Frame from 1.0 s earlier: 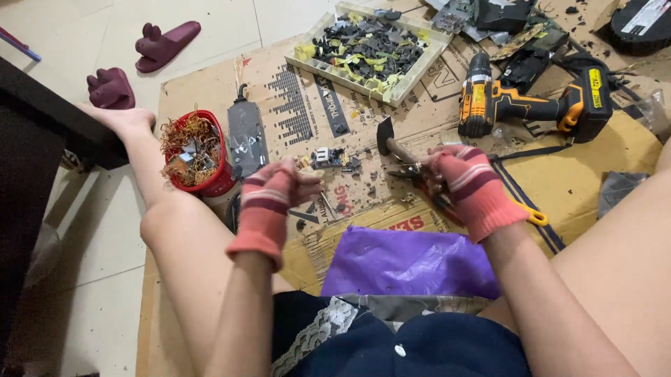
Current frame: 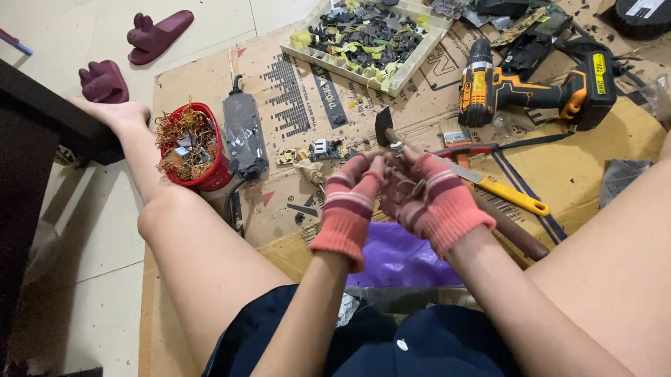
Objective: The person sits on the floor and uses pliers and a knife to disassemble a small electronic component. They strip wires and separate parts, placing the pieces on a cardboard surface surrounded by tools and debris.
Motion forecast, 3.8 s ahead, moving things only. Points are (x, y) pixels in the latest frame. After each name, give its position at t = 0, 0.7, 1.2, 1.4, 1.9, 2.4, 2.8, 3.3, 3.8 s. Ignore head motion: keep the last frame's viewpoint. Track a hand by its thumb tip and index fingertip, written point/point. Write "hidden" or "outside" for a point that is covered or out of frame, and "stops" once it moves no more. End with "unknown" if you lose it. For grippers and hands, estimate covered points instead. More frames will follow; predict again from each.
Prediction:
small wire-wound electronic component: (396, 150) (360, 168) (353, 169) (364, 184) (373, 196) (353, 172) (349, 167) (328, 164) (334, 160)
left hand: (387, 158)/(388, 150) (362, 175)/(362, 177) (346, 165)/(359, 181) (365, 180)/(369, 178) (372, 192)/(376, 189) (351, 171)/(359, 178) (352, 168)/(354, 177) (331, 164)/(339, 165) (328, 156)/(341, 157)
right hand: (407, 150)/(392, 154) (365, 173)/(360, 162) (373, 177)/(374, 178) (379, 170)/(382, 169) (382, 165)/(376, 167) (370, 198)/(378, 148) (365, 182)/(365, 187) (368, 191)/(356, 191) (388, 172)/(386, 165)

